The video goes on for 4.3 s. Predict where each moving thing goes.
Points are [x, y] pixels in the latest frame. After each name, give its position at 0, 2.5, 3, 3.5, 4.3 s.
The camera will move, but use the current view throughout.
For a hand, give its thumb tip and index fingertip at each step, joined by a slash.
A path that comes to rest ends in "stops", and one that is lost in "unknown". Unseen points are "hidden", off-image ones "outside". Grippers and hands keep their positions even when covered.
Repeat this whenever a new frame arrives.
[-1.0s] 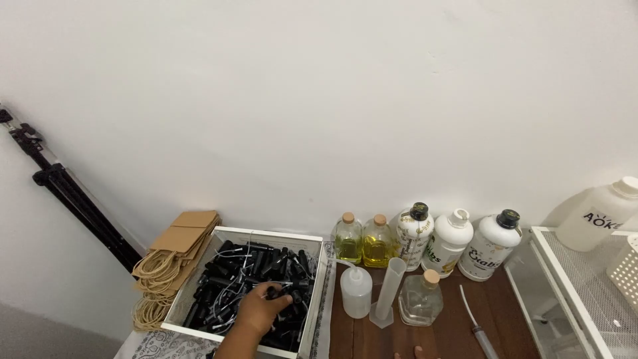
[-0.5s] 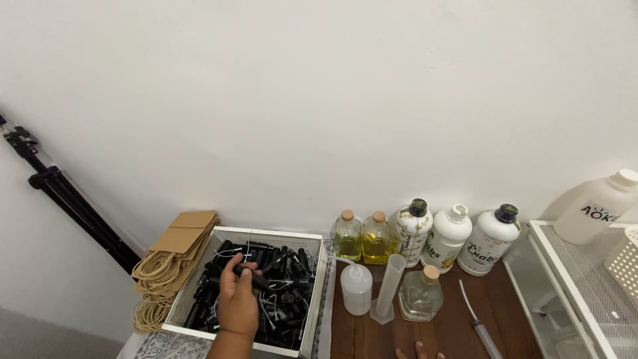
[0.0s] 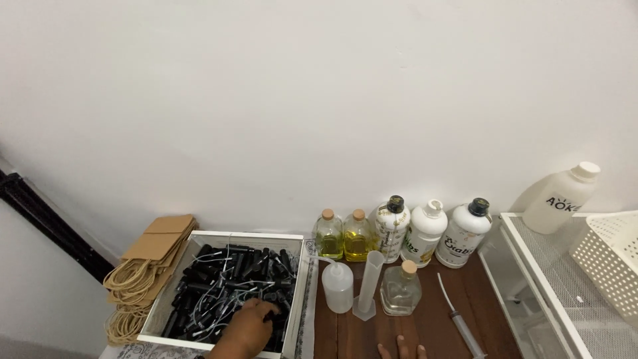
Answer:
white perforated plastic basket: [612, 261] hidden hidden outside outside
left hand: [266, 321]/[279, 314] [262, 335]/[274, 314] [267, 328]/[266, 300] [258, 331]/[269, 315] [264, 315]/[260, 309]

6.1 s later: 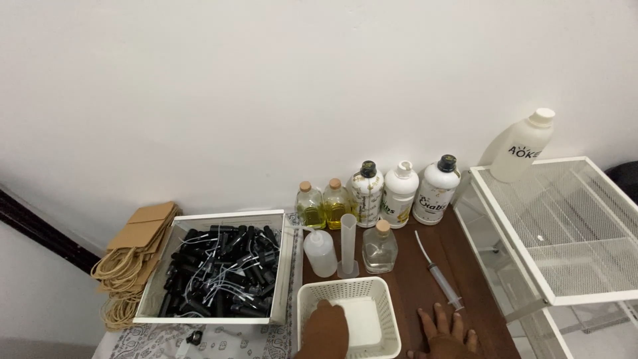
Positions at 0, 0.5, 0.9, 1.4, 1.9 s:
small black bottle: [315, 304] [312, 313] [310, 319] stops
left hand: [331, 319]/[335, 317] [325, 314]/[313, 293] [226, 296]/[229, 297] [246, 316]/[253, 287] [227, 284]/[229, 282]

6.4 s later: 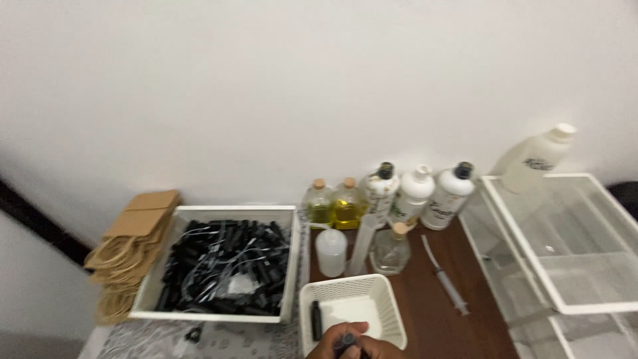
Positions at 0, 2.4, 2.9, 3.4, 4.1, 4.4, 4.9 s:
pair of black spray bottles: [346, 342] [463, 239] [466, 243] [459, 243] stops
right hand: [367, 353]/[358, 341] [452, 244]/[466, 243] [452, 254]/[478, 242] [391, 291]/[393, 288] [259, 278]/[255, 270] [254, 276]/[233, 246] [304, 284]/[306, 264]

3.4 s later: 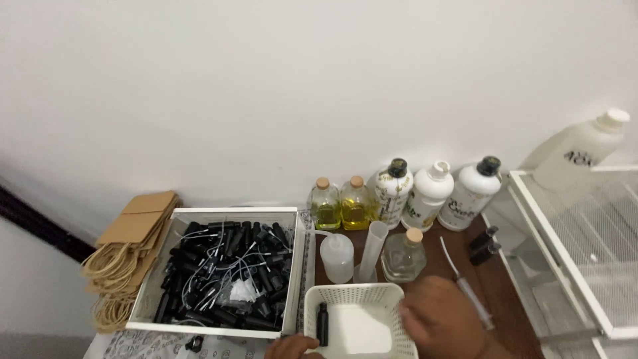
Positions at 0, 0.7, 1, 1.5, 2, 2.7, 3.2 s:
small black bottle: hidden hidden hidden [310, 287] [326, 319] [320, 318] hidden
left hand: [317, 343]/[320, 350] [250, 333]/[228, 323] [260, 335]/[238, 320] [270, 336]/[268, 326] [307, 333]/[306, 335] [289, 340]/[301, 326] [282, 329]/[287, 322]
right hand: [403, 313]/[405, 309] [257, 290]/[253, 281] [250, 290]/[229, 256] [305, 301]/[307, 277] [317, 330]/[329, 318] [313, 328]/[328, 308] [268, 301]/[271, 300]

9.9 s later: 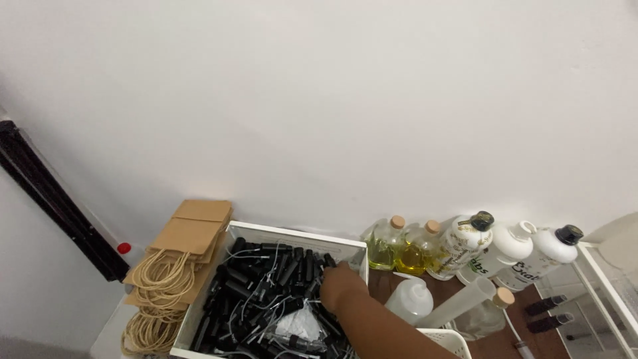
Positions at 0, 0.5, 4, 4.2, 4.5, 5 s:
small black bottle: [329, 262] [426, 351] outside hidden hidden hidden
right hand: [335, 290]/[329, 277] outside outside outside outside outside

